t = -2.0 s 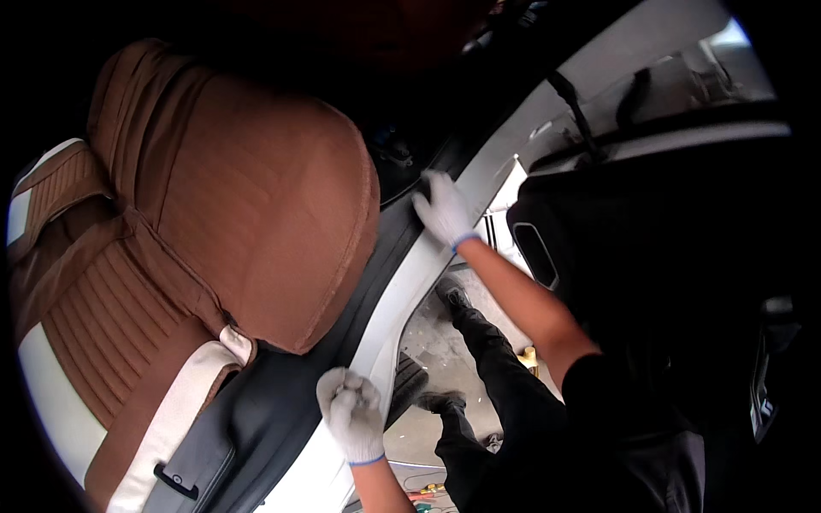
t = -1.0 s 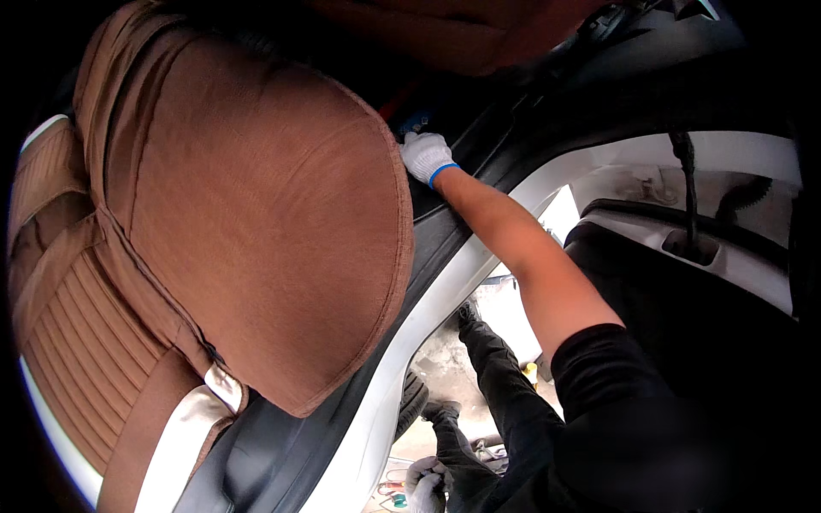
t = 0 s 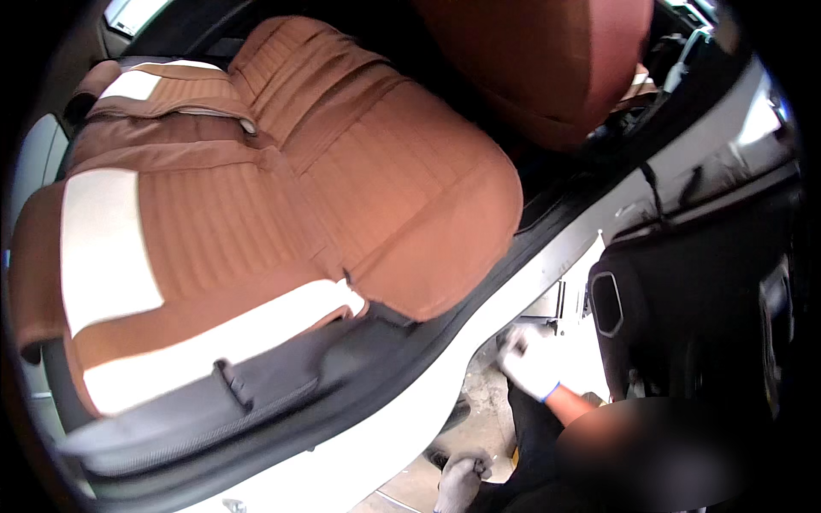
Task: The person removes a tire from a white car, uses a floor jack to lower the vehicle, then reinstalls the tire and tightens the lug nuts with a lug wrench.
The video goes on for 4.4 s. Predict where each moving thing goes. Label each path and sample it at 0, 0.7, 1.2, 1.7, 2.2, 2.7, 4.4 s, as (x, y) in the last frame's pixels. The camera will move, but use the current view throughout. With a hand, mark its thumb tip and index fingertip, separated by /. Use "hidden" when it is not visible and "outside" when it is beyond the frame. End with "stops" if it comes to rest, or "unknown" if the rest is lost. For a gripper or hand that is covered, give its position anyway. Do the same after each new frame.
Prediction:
bunch of dark lug nuts: hidden hidden outside outside outside outside (490, 479)
white rear car door: (686, 301) (686, 301) (686, 301) (721, 344) (668, 406) (490, 404) (490, 404)
left hand: (465, 471)/(474, 466) outside outside outside outside outside (390, 503)/(390, 496)
right hand: (506, 349)/(510, 343) outside outside unknown

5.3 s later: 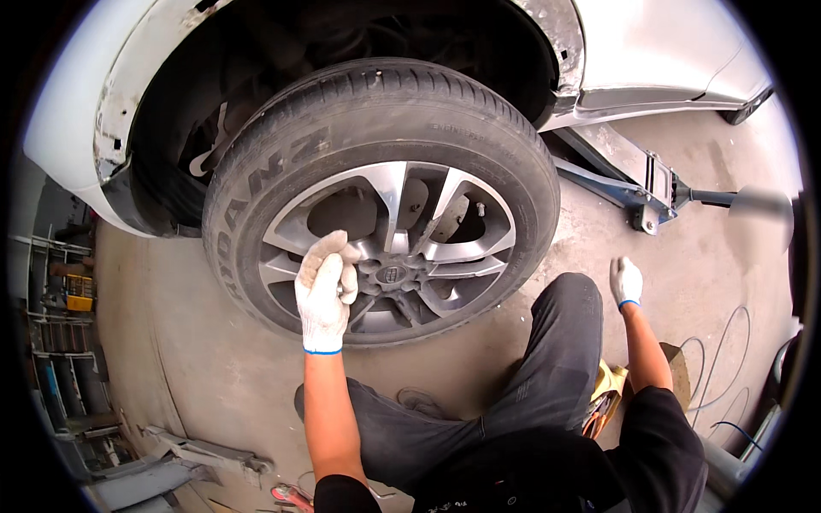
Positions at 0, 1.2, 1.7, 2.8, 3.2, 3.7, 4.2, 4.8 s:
tire on alloy wheel: (385, 231) (377, 229) (320, 298) (258, 336) (262, 332) (272, 334) (325, 295) (381, 221)
left hand: (337, 260)/(339, 233) (353, 293)/(353, 281) (282, 394)/(273, 381) (217, 429)/(214, 433) (217, 431)/(216, 437) (235, 428)/(238, 434) (308, 393)/(313, 400) (396, 248)/(402, 221)
right hand: (610, 266)/(614, 270) (394, 323)/(413, 323) (370, 349)/(363, 335) (296, 366)/(293, 353) (302, 367)/(301, 359) (323, 370)/(326, 363) (382, 350)/(372, 326) (404, 295)/(419, 286)

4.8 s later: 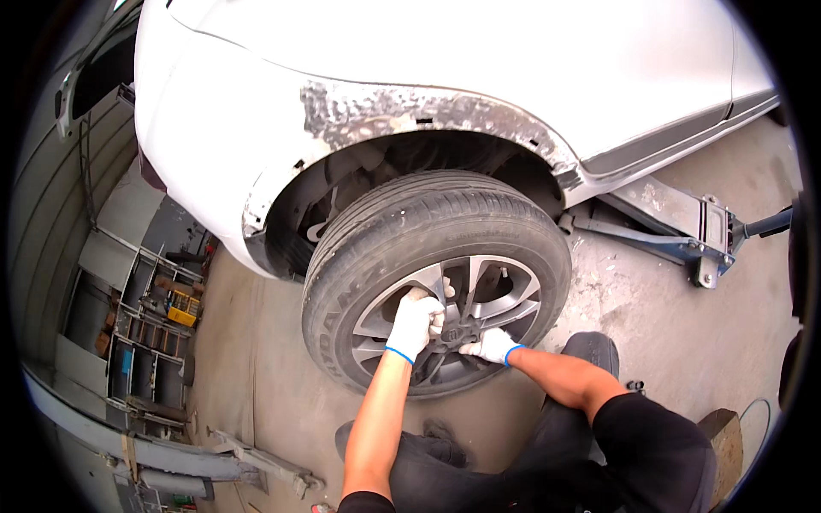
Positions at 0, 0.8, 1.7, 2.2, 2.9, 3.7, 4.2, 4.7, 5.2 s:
tire on alloy wheel: (439, 289) (426, 268) (429, 247) (427, 246) (453, 253) (448, 260) (485, 260) (457, 248) (438, 247)
left hand: (437, 307)/(447, 289) (437, 264)/(442, 258) (404, 248)/(401, 254) (409, 258)/(411, 258) (398, 249)/(384, 254) (409, 232)/(412, 222) (393, 208)/(391, 213) (376, 233)/(374, 236) (410, 305)/(413, 304)
right hand: (460, 350)/(479, 346) (451, 330)/(475, 332) (446, 288)/(472, 287) (456, 299)/(483, 296) (441, 290)/(465, 288) (443, 288)/(470, 288) (451, 296)/(470, 284) (466, 295)/(480, 283) (456, 297)/(472, 302)

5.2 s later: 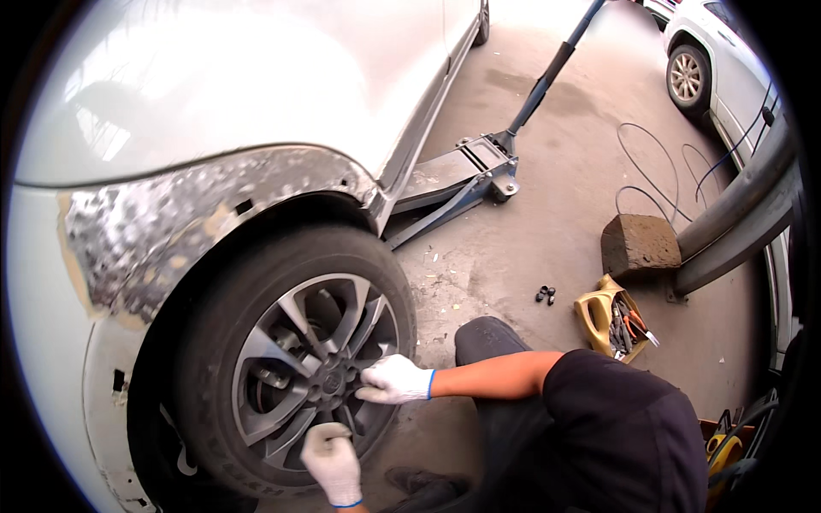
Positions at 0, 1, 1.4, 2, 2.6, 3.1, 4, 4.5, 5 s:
tire on alloy wheel: (305, 363) (341, 342) stops
long blue floor jack handle: (555, 67) (555, 67) (555, 67) (610, 101) (610, 131) (595, 157) (572, 98) (568, 152) (583, 119)
left hand: (337, 441)/(339, 437) outside (442, 209)/(451, 202) (581, 24)/(582, 30) (621, 22)/(619, 23) (637, 63)/(636, 66) (640, 61)/(637, 62) (677, 89)/(675, 91) (688, 109)/(685, 110)
right hand: (360, 395)/(376, 386) (714, 186)/(715, 204) (665, 10)/(670, 15) outside (652, 17)/(649, 16) (648, 51)/(646, 52) outside (646, 52)/(641, 50) (650, 23)/(643, 21)

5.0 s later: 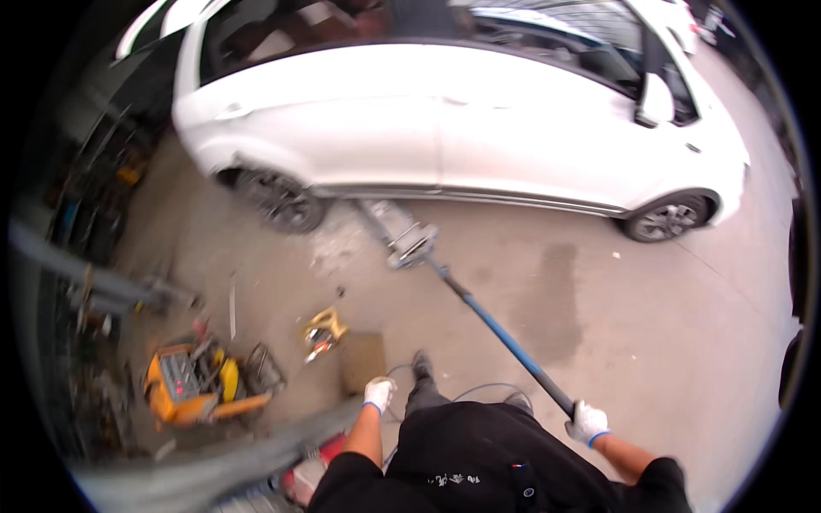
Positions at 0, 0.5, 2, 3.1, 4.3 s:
long blue floor jack handle: (507, 340) (497, 329) (491, 313) (465, 346) (472, 347)
left hand: (388, 388)/(389, 384) (370, 374)/(368, 376) (390, 358)/(393, 353) (412, 400)/(415, 397) (406, 407)/(409, 403)
right hand: (569, 419)/(577, 409) (574, 404)/(579, 400) (567, 379)/(575, 373) (546, 420)/(553, 417) (552, 417)/(560, 415)

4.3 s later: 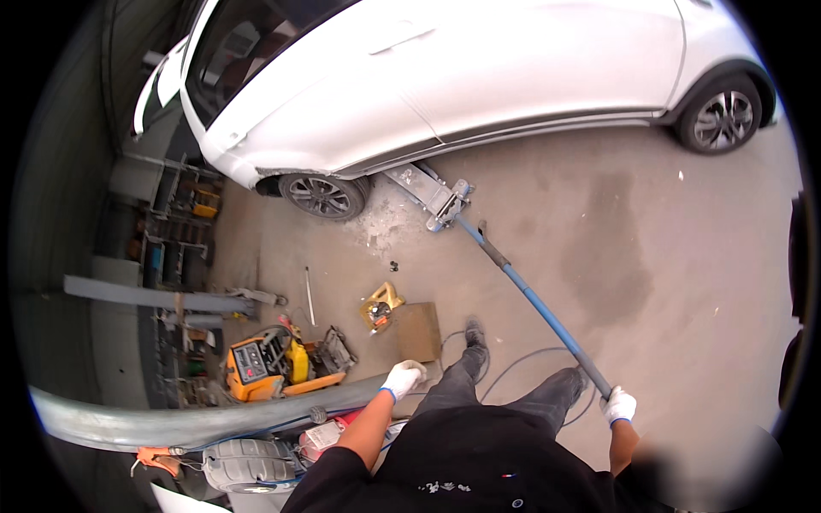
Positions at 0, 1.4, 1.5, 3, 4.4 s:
long blue floor jack handle: (539, 308) (536, 307) (538, 306) (536, 305) (474, 243)
left hand: (418, 378)/(423, 373) (451, 365)/(457, 362) (449, 367)/(455, 364) (407, 352)/(409, 346) (279, 222)/(284, 218)
right hand: (605, 398)/(616, 396) (603, 401)/(613, 397) (602, 401)/(613, 397) (607, 401)/(617, 397) (320, 207)/(327, 210)

